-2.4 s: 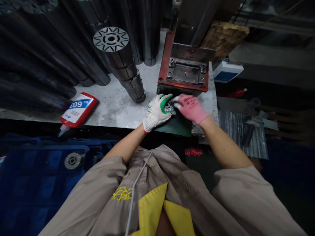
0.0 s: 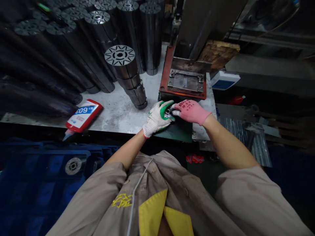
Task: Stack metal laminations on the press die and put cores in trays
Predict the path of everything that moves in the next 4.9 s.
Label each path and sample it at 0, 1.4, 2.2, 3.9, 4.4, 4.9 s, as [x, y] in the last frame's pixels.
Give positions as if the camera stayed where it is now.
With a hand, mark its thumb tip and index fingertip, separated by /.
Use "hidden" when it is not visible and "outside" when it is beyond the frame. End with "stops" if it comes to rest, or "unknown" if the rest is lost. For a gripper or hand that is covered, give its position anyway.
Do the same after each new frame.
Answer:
laminated metal rotor core: [169, 112] [170, 110] [170, 110] [171, 112] [172, 111] [179, 113]
left hand: [175, 119]/[172, 102] [174, 114]/[172, 103] [178, 113]/[176, 105] [176, 120]/[176, 107] [179, 115]/[175, 105] [180, 111]/[181, 102]

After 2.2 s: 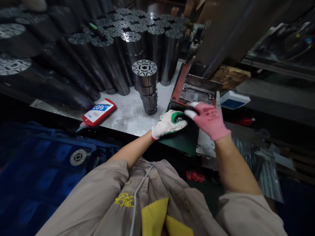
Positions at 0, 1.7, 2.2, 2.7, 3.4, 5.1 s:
laminated metal rotor core: [178, 119] [178, 121] [179, 120] [187, 123] [181, 131] [178, 130]
left hand: [185, 123]/[184, 116] [183, 130]/[184, 117] [186, 126]/[183, 115] [188, 122]/[190, 113] [187, 137]/[188, 124] [180, 135]/[181, 121]
right hand: [186, 111]/[187, 108] [182, 123]/[179, 122] [190, 136]/[188, 132] [178, 129]/[193, 111] [196, 130]/[196, 122] unknown

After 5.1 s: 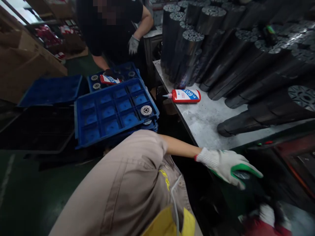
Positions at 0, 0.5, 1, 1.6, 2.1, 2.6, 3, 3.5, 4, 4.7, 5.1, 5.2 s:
laminated metal rotor core: [241, 174] [141, 93] hidden hidden [143, 97] stops
laminated metal rotor core: [300, 100] [300, 100] [300, 100] [295, 96] [241, 167] [241, 164] [241, 165] [241, 165] [237, 162] [242, 165] stops
left hand: [243, 183]/[258, 173] [151, 94]/[142, 86] [153, 88]/[150, 82] outside [251, 185]/[259, 167] [248, 182]/[255, 160] [249, 182]/[256, 162] [251, 182]/[256, 161] [247, 177]/[258, 162] [251, 183]/[256, 162] [247, 179]/[256, 160] [250, 181]/[259, 164]

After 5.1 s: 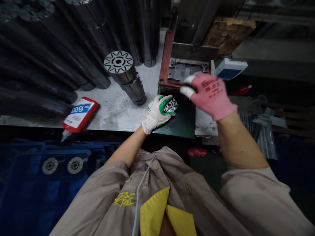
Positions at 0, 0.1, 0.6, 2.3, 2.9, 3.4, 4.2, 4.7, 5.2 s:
left hand: [177, 113]/[170, 96] [177, 114]/[172, 97] [175, 113]/[174, 97] [179, 114]/[174, 98] [177, 106]/[174, 97] [180, 115]/[174, 97] [177, 114]/[174, 98] [177, 107]/[174, 98] [180, 114]/[174, 97]
right hand: [178, 89]/[180, 86] [183, 80]/[191, 73] [176, 111]/[172, 112] [176, 102]/[174, 101] [178, 78]/[191, 74] [177, 105]/[174, 106] [176, 104]/[173, 104] [179, 83]/[186, 77] [176, 104]/[175, 103]

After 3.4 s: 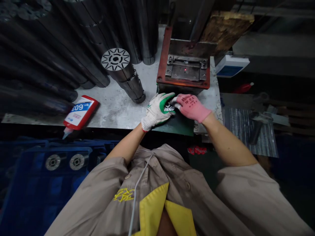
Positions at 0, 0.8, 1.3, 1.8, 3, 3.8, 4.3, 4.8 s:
left hand: [179, 112]/[174, 95] [176, 112]/[173, 95] [176, 105]/[173, 95] [179, 112]/[173, 95] [177, 106]/[174, 97] [177, 112]/[170, 94] [177, 112]/[174, 96] [177, 106]/[173, 96]
right hand: [176, 103]/[173, 104] [175, 101]/[172, 102] [178, 80]/[185, 74] [175, 102]/[174, 101] [173, 85]/[178, 80] [177, 85]/[179, 79] [176, 103]/[173, 103] [176, 84]/[183, 77]

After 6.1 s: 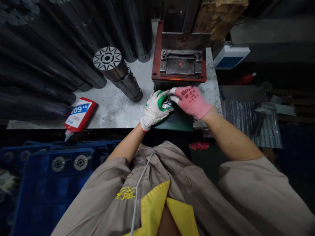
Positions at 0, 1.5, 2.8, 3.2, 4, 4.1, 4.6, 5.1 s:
left hand: [177, 109]/[170, 92] [175, 109]/[169, 90] [177, 106]/[169, 90] [176, 108]/[167, 90] [173, 107]/[171, 92] [174, 104]/[171, 91] [177, 105]/[170, 90] [171, 105]/[172, 92]
right hand: [172, 95]/[169, 94] [178, 73]/[183, 64] [174, 84]/[174, 84] [169, 79]/[173, 75] [167, 104]/[168, 104] [167, 94]/[170, 89] [174, 84]/[174, 85] [172, 100]/[170, 101]

